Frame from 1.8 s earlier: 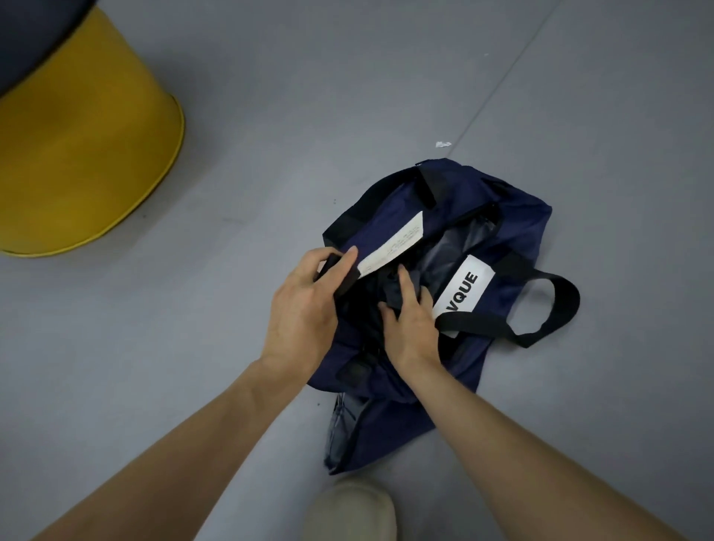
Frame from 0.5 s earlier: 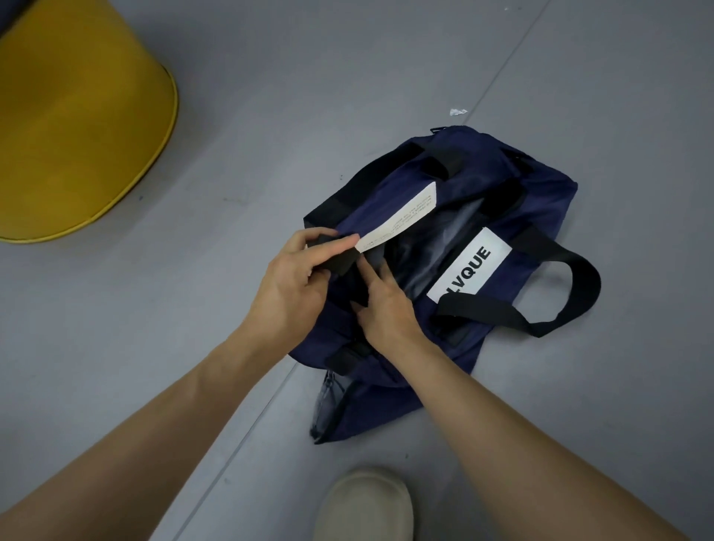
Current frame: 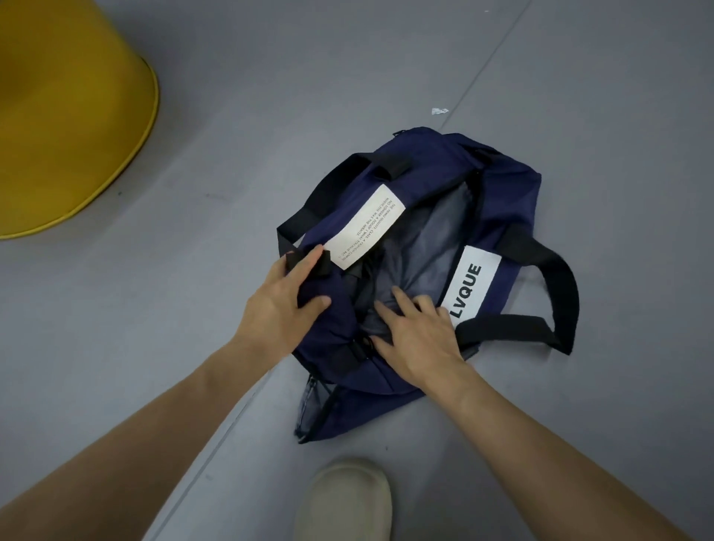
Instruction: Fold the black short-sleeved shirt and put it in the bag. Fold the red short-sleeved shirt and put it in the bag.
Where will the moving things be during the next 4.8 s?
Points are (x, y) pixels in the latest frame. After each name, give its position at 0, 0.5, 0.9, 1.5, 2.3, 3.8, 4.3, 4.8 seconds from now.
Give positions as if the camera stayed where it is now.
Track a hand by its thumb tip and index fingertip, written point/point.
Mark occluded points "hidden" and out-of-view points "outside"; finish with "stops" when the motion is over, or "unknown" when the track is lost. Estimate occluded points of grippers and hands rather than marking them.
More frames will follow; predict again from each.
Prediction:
navy duffel bag: (407, 268) (466, 318) (437, 329) stops
left hand: (322, 294)/(318, 244) (409, 370)/(404, 305) (525, 378)/(514, 293) outside unknown
right hand: (369, 334)/(376, 294) (463, 408)/(474, 347) outside outside unknown

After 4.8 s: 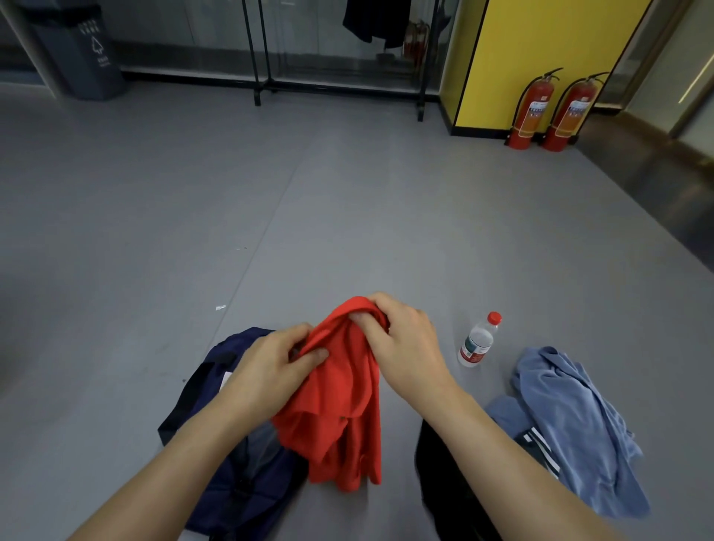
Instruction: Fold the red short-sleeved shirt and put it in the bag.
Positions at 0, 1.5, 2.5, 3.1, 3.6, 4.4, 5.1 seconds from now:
red short-sleeved shirt: (337, 396) (318, 396) (325, 403) (350, 386) (356, 390) (412, 297) (381, 419)
left hand: (329, 348)/(319, 354) (325, 322)/(322, 312) (318, 343)/(322, 344) (296, 323)/(289, 330) (285, 325)/(267, 338) (323, 256)/(302, 260) (339, 520)/(328, 511)
right hand: (354, 310)/(356, 318) (336, 315)/(348, 328) (356, 325)/(345, 324) (440, 302)/(447, 315) (450, 315)/(448, 323) (559, 269)/(551, 275) (426, 512)/(424, 516)

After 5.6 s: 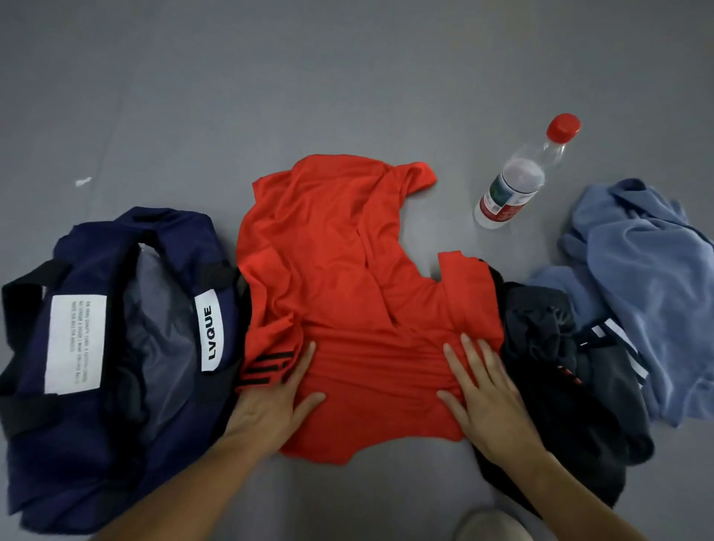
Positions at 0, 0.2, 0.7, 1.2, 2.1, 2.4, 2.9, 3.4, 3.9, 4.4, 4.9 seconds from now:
red short-sleeved shirt: (346, 312) (349, 306) (342, 316) (351, 315) (381, 335) (409, 346) (342, 323) (338, 326) (335, 321) (337, 317) (338, 315)
left hand: (320, 391)/(306, 341) (311, 389)/(305, 340) (271, 451)/(267, 387) (430, 398)/(428, 349) (497, 292)/(491, 268) (503, 287)/(517, 288) (363, 362)/(379, 342) (279, 441)/(265, 408) (211, 408)/(219, 377) (216, 417)/(203, 403) (219, 442)/(216, 436)
right hand: (441, 390)/(451, 345) (468, 373)/(479, 333) (492, 407)/(502, 361) (492, 311)/(525, 291) (536, 324)/(531, 318) (561, 356)/(558, 344) (383, 468)/(377, 431) (319, 407)/(316, 399) (245, 410)/(260, 393) (253, 414)/(268, 407) (259, 390)/(274, 360)

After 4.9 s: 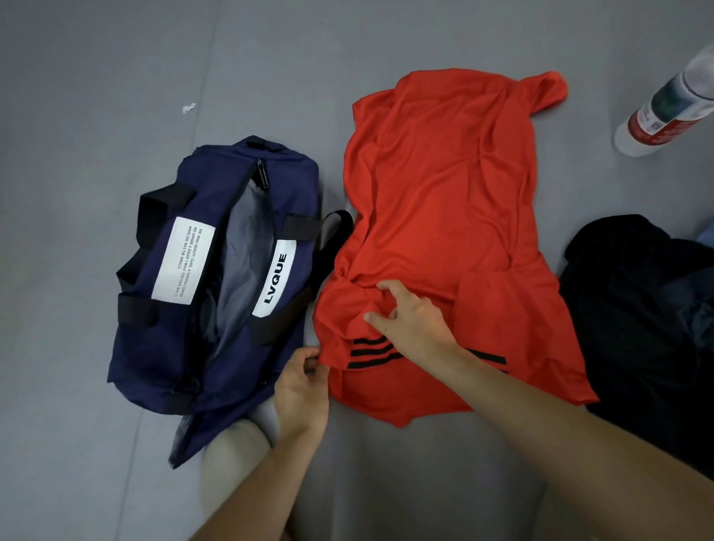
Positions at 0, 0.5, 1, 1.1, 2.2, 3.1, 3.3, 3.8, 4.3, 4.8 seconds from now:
red short-sleeved shirt: (446, 245) (444, 249) (438, 256) (441, 260) (435, 231) (442, 253) (435, 267) (436, 254) (436, 263) (438, 214)
left hand: (326, 356)/(323, 350) (300, 400)/(301, 395) (363, 357)/(382, 315) (385, 345)/(386, 302) (397, 135)/(373, 94) (387, 320)/(395, 282) (352, 423)/(340, 373) (362, 411)/(365, 367) (356, 410)/(375, 387) (369, 243)/(367, 220)
right hand: (365, 312)/(376, 287) (372, 318)/(377, 311) (459, 317)/(463, 285) (491, 329)/(504, 294) (515, 133)/(539, 89) (524, 310)/(521, 265) (535, 451)/(523, 384) (524, 432)/(495, 391) (523, 431)/(517, 426) (514, 249)/(522, 231)

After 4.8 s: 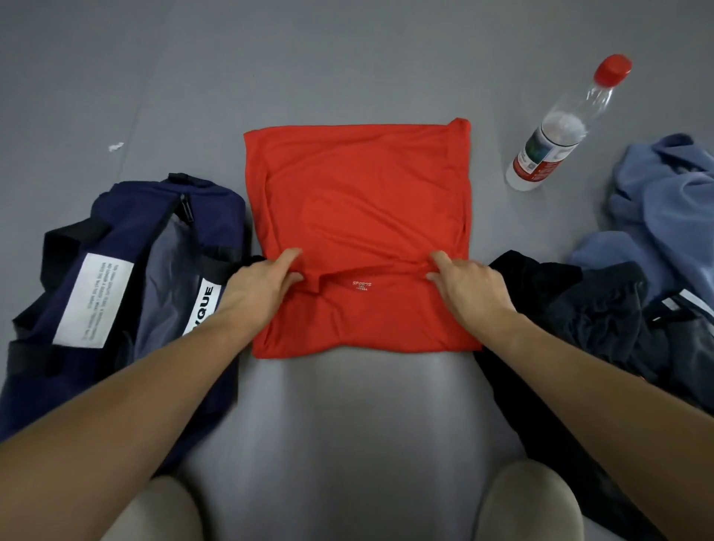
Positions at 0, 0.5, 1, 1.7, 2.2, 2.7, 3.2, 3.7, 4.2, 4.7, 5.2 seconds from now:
red short-sleeved shirt: (363, 243) (368, 255) (367, 270) (372, 237) (366, 296) (369, 273) (370, 260) (367, 263) (378, 316) (378, 303) (369, 323)
left hand: (299, 273)/(297, 251) (325, 346)/(321, 305) (290, 391)/(296, 341) (311, 266)/(324, 240) (315, 400)/(309, 334) (287, 321)/(292, 319) (323, 317)/(316, 271) (284, 324)/(298, 282) (293, 308)/(294, 304) (339, 305)/(329, 267) (348, 248)/(332, 217)
right hand: (432, 272)/(438, 255) (419, 370)/(424, 309) (468, 389)/(452, 352) (433, 267)/(433, 238) (431, 401)/(430, 345) (459, 325)/(461, 320) (421, 333)/(423, 282) (460, 320)/(446, 293) (475, 305)/(479, 303) (433, 331)/(436, 292) (398, 461)/(394, 402)

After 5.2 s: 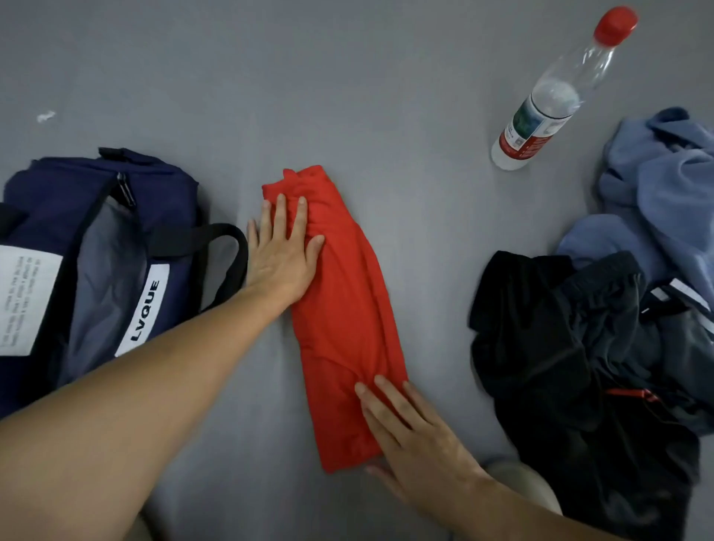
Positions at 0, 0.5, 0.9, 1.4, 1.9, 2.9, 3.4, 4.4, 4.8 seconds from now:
red short-sleeved shirt: (340, 318) (339, 273) (339, 258) (336, 244) (338, 241) (341, 262) (341, 258) (336, 283) (336, 279)
left hand: (317, 235)/(299, 199) (328, 352)/(346, 317) (338, 397)/(338, 338) (340, 311)/(325, 300) (336, 344)/(331, 291) (339, 311)/(328, 297) (337, 336)/(338, 284) (340, 351)/(333, 300) (330, 334)/(333, 292)
right hand: (372, 466)/(369, 402) (370, 400)/(349, 357) (372, 368)/(360, 352) (361, 325)/(360, 283) (349, 347)/(351, 290) (357, 336)/(354, 294) (358, 340)/(360, 281) (366, 348)/(355, 290) (361, 335)/(352, 285)

